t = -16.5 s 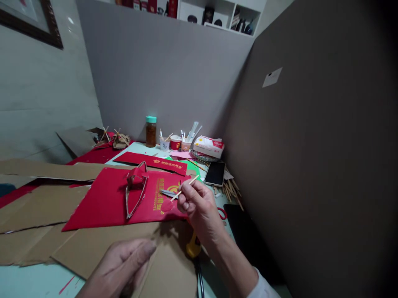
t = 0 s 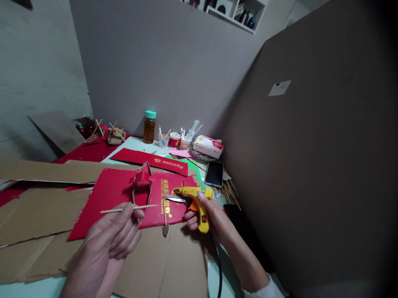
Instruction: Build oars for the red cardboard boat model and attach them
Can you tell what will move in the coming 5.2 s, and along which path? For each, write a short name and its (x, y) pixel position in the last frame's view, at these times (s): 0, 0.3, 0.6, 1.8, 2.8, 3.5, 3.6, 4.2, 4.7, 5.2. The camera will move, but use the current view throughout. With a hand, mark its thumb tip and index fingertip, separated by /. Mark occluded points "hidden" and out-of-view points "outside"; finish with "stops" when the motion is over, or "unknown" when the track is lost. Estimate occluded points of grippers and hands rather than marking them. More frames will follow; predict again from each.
thin wooden stick: (129, 209) (134, 211) (145, 216) (220, 244) (210, 197) (230, 192) (217, 198) (198, 205) (210, 197) (201, 209)
small red cardboard oar blade: hidden hidden hidden hidden hidden (158, 213) (159, 213) (173, 222) (197, 209) (184, 228)
left hand: (134, 202)/(140, 219) (140, 205)/(142, 223) (154, 208)/(149, 232) (154, 264)/(151, 248) (169, 207)/(160, 215) (163, 209)/(158, 207) (162, 210)/(159, 208) (166, 221)/(174, 222) (152, 219)/(163, 213) (186, 219)/(191, 228)
right hand: (198, 188)/(187, 212) (205, 195)/(216, 221) (200, 196)/(207, 214) (219, 239)/(215, 244) (211, 192)/(210, 193) (237, 187)/(228, 192) (225, 191)/(217, 200) (182, 222)/(188, 211) (195, 204)/(203, 201) (190, 224)/(198, 212)

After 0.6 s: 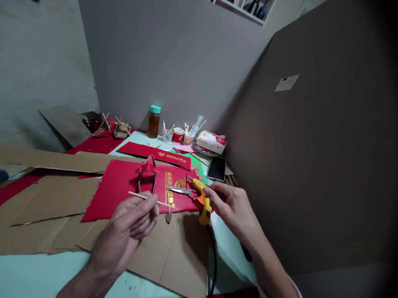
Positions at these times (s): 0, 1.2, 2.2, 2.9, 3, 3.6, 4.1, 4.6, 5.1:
thin wooden stick: (152, 200) (221, 227) (212, 187) (231, 182) (219, 188) (201, 193) (212, 187) (203, 196) (219, 186)
small red cardboard oar blade: hidden hidden hidden (164, 200) (164, 200) (177, 208) (200, 197) (188, 213) (177, 208)
left hand: (160, 193)/(156, 215) (160, 242)/(158, 229) (174, 195)/(165, 202) (168, 196)/(164, 195) (168, 197)/(164, 196) (171, 207)/(178, 208) (158, 205)/(168, 201) (189, 206)/(194, 215) (182, 207)/(175, 209)
right hand: (203, 187)/(209, 204) (219, 222)/(216, 227) (213, 182)/(212, 184) (238, 178)/(230, 182) (226, 181)/(219, 189) (185, 208)/(191, 198) (198, 193)/(205, 190) (193, 210)/(200, 199) (216, 186)/(214, 186)

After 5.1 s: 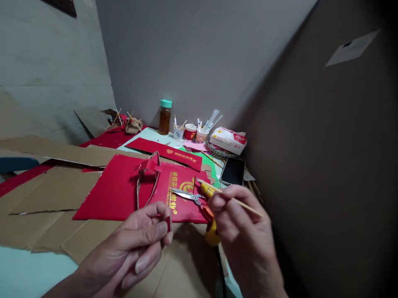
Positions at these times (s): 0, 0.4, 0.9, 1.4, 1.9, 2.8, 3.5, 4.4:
thin wooden stick: (233, 199) (217, 225) (216, 221) (215, 221) (214, 220) (210, 218) (210, 223) (207, 218)
small red cardboard oar blade: (169, 223) (162, 215) (165, 221) (167, 223) (167, 224) (168, 227) (168, 227) (165, 224)
left hand: (174, 225)/(169, 222) (169, 211)/(160, 213) (170, 218)/(162, 221) (176, 219)/(162, 224) (175, 217)/(163, 221) (171, 224)/(160, 229) (174, 226)/(160, 228) (165, 222)/(157, 222)
right hand: (227, 199)/(225, 197) (215, 218)/(205, 225) (209, 216)/(199, 222) (207, 216)/(197, 222) (207, 217)/(198, 221) (202, 211)/(195, 223) (197, 214)/(197, 239) (196, 215)/(186, 230)

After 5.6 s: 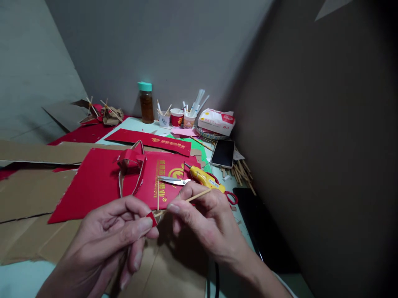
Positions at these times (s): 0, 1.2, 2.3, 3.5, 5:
thin wooden stick: (183, 203) (177, 213) (179, 206) (171, 215) (148, 278)
small red cardboard oar blade: (151, 219) (147, 242) (148, 238) (147, 248) hidden
left hand: (161, 220)/(149, 217) (156, 220)/(144, 257) (149, 203)/(154, 214) (168, 232)/(151, 252) (133, 249)/(134, 258)
right hand: (161, 204)/(177, 228) (157, 212)/(165, 235) (168, 196)/(176, 217) (150, 218)/(166, 241) outside

